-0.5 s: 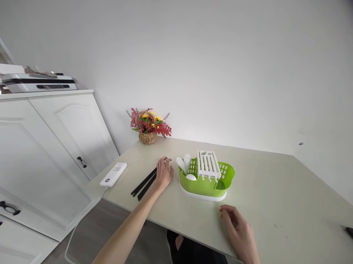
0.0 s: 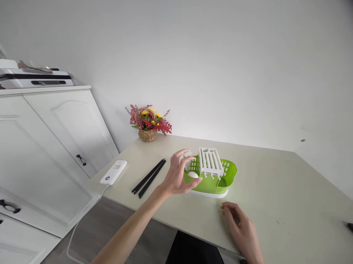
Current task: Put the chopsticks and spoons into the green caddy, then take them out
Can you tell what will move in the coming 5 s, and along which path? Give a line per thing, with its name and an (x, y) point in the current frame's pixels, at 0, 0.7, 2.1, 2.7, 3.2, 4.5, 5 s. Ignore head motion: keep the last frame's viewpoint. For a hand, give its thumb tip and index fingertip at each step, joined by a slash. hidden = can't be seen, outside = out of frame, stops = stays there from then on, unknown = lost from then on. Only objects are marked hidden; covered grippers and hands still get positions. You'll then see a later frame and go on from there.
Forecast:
bunch of white spoons: (190, 169) (190, 169) (193, 160) (194, 160) (193, 160) (184, 140) (172, 153)
left hand: (200, 178)/(194, 159) (198, 172)/(194, 167) (199, 157)/(194, 159) (200, 155)/(195, 157) (200, 154)/(195, 158) (183, 119)/(177, 131) unknown

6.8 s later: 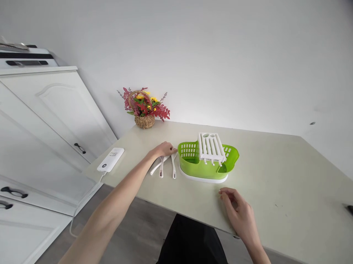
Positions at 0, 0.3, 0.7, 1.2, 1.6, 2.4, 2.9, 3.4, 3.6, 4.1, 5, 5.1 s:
green utensil caddy: (207, 160) (207, 160) (207, 160) (207, 160) (207, 160) (215, 151) (207, 141) (181, 131) (173, 130) (168, 131) stops
left hand: (176, 151)/(170, 155) (177, 150)/(171, 155) (177, 150)/(174, 151) (171, 141)/(172, 142) (181, 118)/(183, 122) (230, 144)/(224, 135) (207, 138)/(217, 126) (180, 128)/(185, 116) (174, 126)/(178, 116) (182, 146)/(185, 136) (202, 190)/(202, 198) (202, 191)/(202, 198)

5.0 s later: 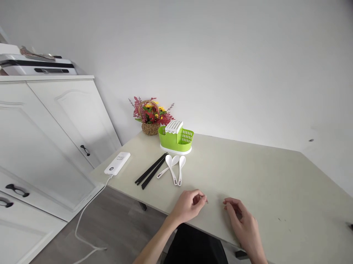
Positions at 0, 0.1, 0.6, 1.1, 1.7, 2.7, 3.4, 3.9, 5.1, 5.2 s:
bunch of black chopsticks: (152, 170) (152, 170) (152, 170) (152, 170) (153, 171) (153, 167) (151, 163) (147, 162) (198, 181) (199, 182)
left hand: (208, 198)/(207, 206) (208, 198)/(207, 207) (207, 199)/(207, 206) (191, 199)/(189, 207) (151, 180)/(144, 169) (144, 184)/(148, 175) (143, 181)/(146, 169) (140, 176)/(143, 168) (196, 188)/(193, 195) (197, 188)/(195, 192)

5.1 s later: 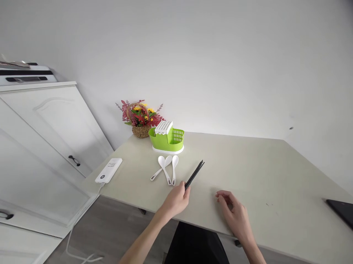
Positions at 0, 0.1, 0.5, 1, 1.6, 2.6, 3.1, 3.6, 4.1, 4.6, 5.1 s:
bunch of white spoons: (166, 168) (166, 168) (166, 168) (166, 168) (166, 168) (169, 166) (169, 168) (169, 168) (169, 166) (206, 174) (232, 179)
bunch of black chopsticks: (190, 180) (191, 181) (196, 179) (201, 177) (203, 178) (207, 184) stops
left hand: (189, 187)/(187, 194) (190, 187)/(189, 191) (190, 191)/(191, 179) (193, 187)/(194, 179) (196, 190)/(198, 185) (171, 176)/(159, 164) (170, 172)/(162, 168) (169, 172)/(165, 172) (169, 171)/(166, 174) (205, 180)/(202, 187) unknown
right hand: (220, 196)/(217, 197) (220, 196)/(217, 196) (221, 196)/(217, 196) (222, 195)/(218, 196) (222, 197)/(219, 197) (222, 197)/(219, 197) (221, 198)/(219, 198) (221, 198)/(219, 198) (221, 198)/(218, 198) (224, 194)/(222, 191) (241, 173)/(238, 167)

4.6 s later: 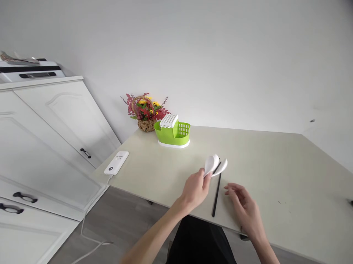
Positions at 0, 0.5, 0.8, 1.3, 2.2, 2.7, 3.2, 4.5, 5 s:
bunch of white spoons: (212, 168) (240, 173) (251, 174) (251, 174) (253, 175) (254, 174) (253, 177) (243, 182) (243, 181)
right hand: (231, 189)/(229, 185) (250, 167)/(246, 161) (253, 163)/(251, 162) (249, 165)/(252, 163) (249, 164)/(246, 164) (247, 167)/(246, 164) (249, 169)/(247, 164) (242, 170)/(236, 167) (249, 165)/(243, 164)

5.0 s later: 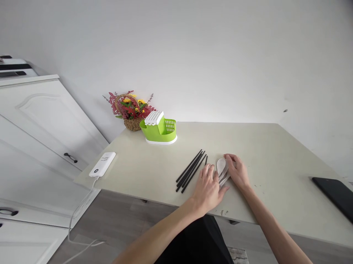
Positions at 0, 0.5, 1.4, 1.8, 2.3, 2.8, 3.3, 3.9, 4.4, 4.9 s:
green utensil caddy: (159, 129) (159, 129) (195, 130) (215, 134) stops
single black chopstick: hidden hidden hidden hidden hidden (188, 168) (187, 169) (185, 166) (179, 165) (174, 164)
left hand: (229, 187)/(219, 173) (167, 125)/(161, 117) (209, 127)/(205, 120) (231, 135)/(229, 125) (183, 166)/(183, 166) (179, 179)/(177, 178) (176, 178)/(175, 178) (173, 177)/(172, 174) (164, 173)/(162, 173) (161, 173)/(159, 175)
right hand: (229, 156)/(225, 157) (244, 158)/(239, 156) (242, 159)/(237, 156) (241, 159)/(237, 157) (240, 165)/(240, 161) (244, 177)/(248, 173) (245, 179)/(250, 175) stops

